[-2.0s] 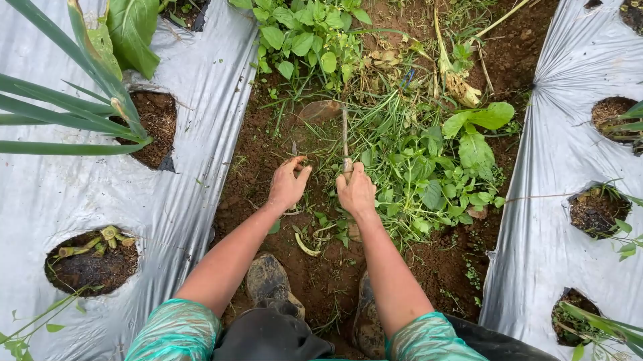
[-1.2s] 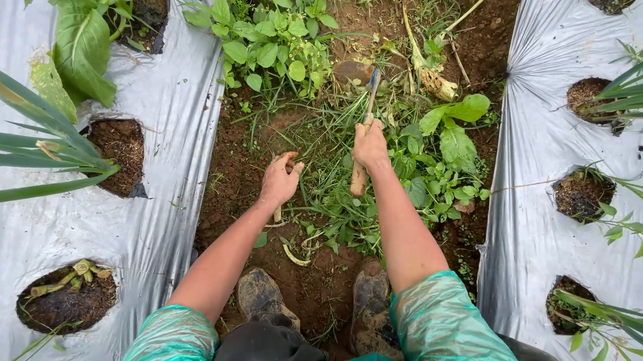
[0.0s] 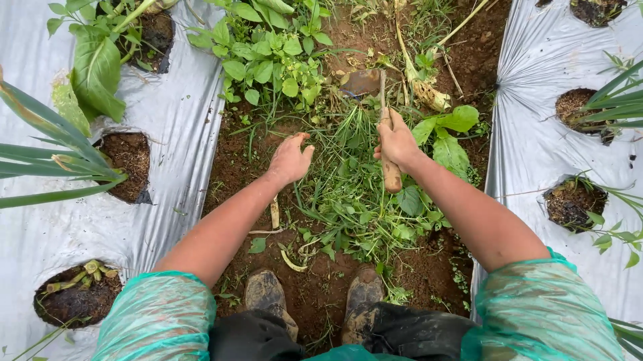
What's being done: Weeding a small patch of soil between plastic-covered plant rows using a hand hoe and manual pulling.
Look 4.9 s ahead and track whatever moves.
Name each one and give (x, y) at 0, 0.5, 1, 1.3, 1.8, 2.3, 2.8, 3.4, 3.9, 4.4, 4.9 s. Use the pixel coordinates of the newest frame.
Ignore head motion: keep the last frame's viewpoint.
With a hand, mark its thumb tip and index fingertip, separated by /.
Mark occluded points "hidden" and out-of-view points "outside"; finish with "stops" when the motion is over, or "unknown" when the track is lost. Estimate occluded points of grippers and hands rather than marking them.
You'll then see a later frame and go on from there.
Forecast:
hand hoe with wooden handle: (385, 120) (371, 126) (357, 129) (383, 103) (365, 119) (359, 130) (356, 133) (360, 139) (382, 111) (352, 152) (356, 142)
light green leafy weed clump: (300, 82) (300, 82) (300, 82) (300, 82) (300, 82) (300, 82) (300, 82) (300, 82) (300, 82) (287, 116) (286, 127)
left hand: (311, 149)/(308, 140) (309, 147)/(302, 136) (304, 145)/(299, 135) (300, 144)/(296, 134) (303, 146)/(299, 136) (301, 147)/(295, 136) (301, 146)/(296, 135) (302, 147)/(297, 137) (301, 149)/(295, 137) (302, 141)/(294, 135) (254, 132)/(255, 142)
right hand: (380, 125)/(389, 112) (368, 131)/(376, 120) (353, 140)/(360, 125) (377, 111)/(389, 99) (361, 127)/(368, 117) (357, 138)/(363, 126) (355, 141)/(361, 129) (359, 146)/(364, 134) (377, 121)/(387, 108) (354, 164)/(357, 147) (355, 155)/(359, 138)

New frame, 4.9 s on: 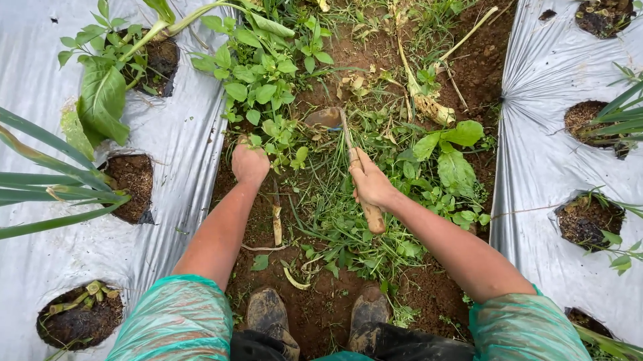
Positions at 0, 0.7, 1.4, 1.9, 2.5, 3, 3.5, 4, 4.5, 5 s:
hand hoe with wooden handle: (354, 156) (367, 139) (376, 111) (369, 127) (370, 122) (358, 132) (353, 138) (348, 149) (355, 152) (367, 133)
left hand: (253, 148)/(256, 157) (293, 153)/(297, 144) (292, 161)/(294, 152) (295, 162)/(295, 153) (296, 161)/(297, 154) (295, 162)/(296, 156) (296, 163)/(296, 154) (295, 161)/(296, 151) (293, 164)/(295, 154) (294, 169)/(295, 159)
right hand: (352, 170)/(357, 152) (365, 149)/(371, 131) (368, 125)/(387, 105) (364, 137)/(376, 122) (365, 130)/(375, 117) (356, 140)/(365, 128) (351, 145)/(359, 135) (346, 156)/(352, 144) (353, 163)/(359, 150) (363, 141)/(371, 129)

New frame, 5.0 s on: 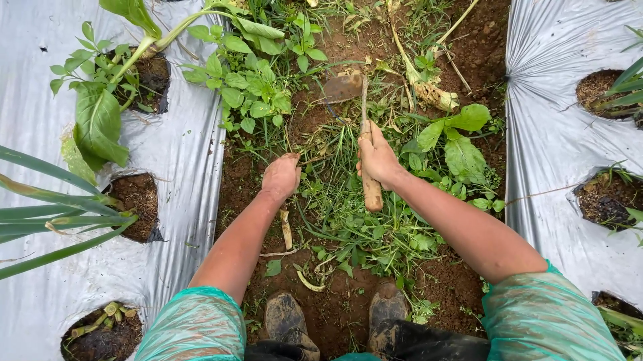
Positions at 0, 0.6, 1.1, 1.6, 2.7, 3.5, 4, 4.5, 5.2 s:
hand hoe with wooden handle: (366, 130) (359, 142) (370, 123) (364, 138) (393, 205) (333, 187) (347, 158) (361, 202) (369, 182)
left hand: (296, 172)/(296, 162) (298, 175)/(298, 165) (300, 179)/(299, 170) (308, 188)/(304, 173) (336, 201)/(325, 191) (341, 223)/(327, 206) (340, 224)/(313, 200) (343, 224)/(306, 200) (344, 224)/(323, 197)
right hand: (362, 139)/(370, 125) (356, 152)/(362, 137) (367, 134)/(376, 117) (363, 150)/(369, 132) (398, 220)/(395, 201) (336, 197)/(337, 182) (347, 171)/(350, 150) (370, 215)/(364, 197) (374, 190)/(371, 175)

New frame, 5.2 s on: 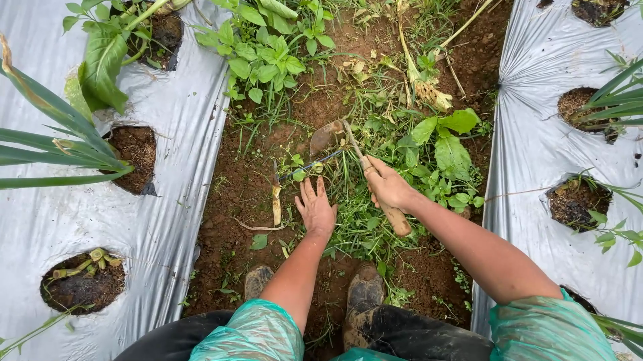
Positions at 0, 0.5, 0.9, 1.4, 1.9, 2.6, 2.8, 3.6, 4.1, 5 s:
hand hoe with wooden handle: (366, 164) (368, 183) (375, 180) (344, 182) (352, 141) (310, 135) (321, 114) (323, 102) (316, 102) (298, 134)
left hand: (335, 207)/(318, 179) (335, 206)/(306, 171) (336, 205)/(307, 176) (325, 202)/(307, 186) (296, 159)/(288, 157) (274, 156)/(264, 146) (275, 160)/(258, 145) (263, 144)/(261, 140) (267, 147)/(268, 147) (270, 149)/(272, 150)
right hand: (370, 172)/(368, 160) (374, 191)/(369, 179) (382, 188)/(376, 176) (349, 192)/(345, 178) (350, 152)/(355, 134) (307, 146)/(315, 130) (318, 123)/(327, 109) (318, 115)/(330, 99) (313, 116)/(324, 98) (296, 143)/(303, 128)

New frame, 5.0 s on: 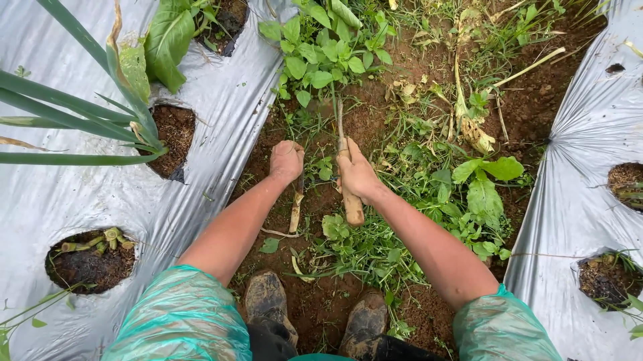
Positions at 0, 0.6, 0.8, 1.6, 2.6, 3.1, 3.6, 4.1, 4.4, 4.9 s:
hand hoe with wooden handle: (343, 148) (343, 150) (364, 129) (358, 174) (366, 155) (355, 180) (402, 210) (408, 192) (374, 164) (354, 151)
small knife with wooden handle: (298, 198) (298, 198) (298, 198) (298, 198) (298, 198) (298, 198) (299, 206) (295, 214) (298, 201) (298, 201)
left hand: (302, 153)/(304, 154) (303, 156)/(304, 156) (304, 157)/(306, 157) (308, 174)/(298, 163) (316, 185)/(309, 171) (319, 191)/(320, 182) (321, 195)/(321, 190) (315, 185)/(315, 181) (300, 153)/(283, 133) (307, 152)/(308, 152)
right hand: (340, 158)/(347, 142) (341, 161)/(348, 144) (360, 139)/(369, 123) (361, 187)/(361, 169) (369, 168)/(369, 147) (358, 191)/(354, 173) (414, 224)/(405, 205) (412, 208)/(409, 185) (376, 179)/(377, 157) (353, 162)/(359, 144)

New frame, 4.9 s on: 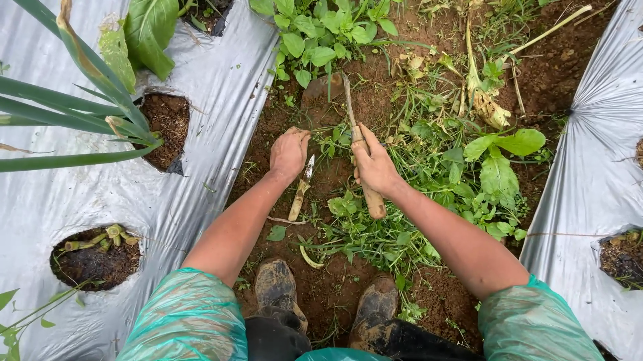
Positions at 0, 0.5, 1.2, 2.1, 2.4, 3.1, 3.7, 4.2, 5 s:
hand hoe with wooden handle: (357, 135) (348, 142) (359, 115) (342, 140) (353, 116) (357, 150) (402, 153) (382, 156) (396, 184)
left hand: (308, 137)/(309, 137) (309, 153)/(309, 153) (308, 155)/(309, 156) (314, 159)/(315, 158) (312, 158)/(314, 156) (303, 152)/(304, 147) (311, 161)/(309, 156) stops
right hand: (357, 148)/(362, 128) (350, 153)/(352, 135) (358, 125)/(364, 108) (343, 151)/(345, 134) (354, 127)/(358, 111) (365, 165)/(361, 146) (409, 171)/(405, 146) (387, 171)/(385, 150) (405, 201)/(400, 181)

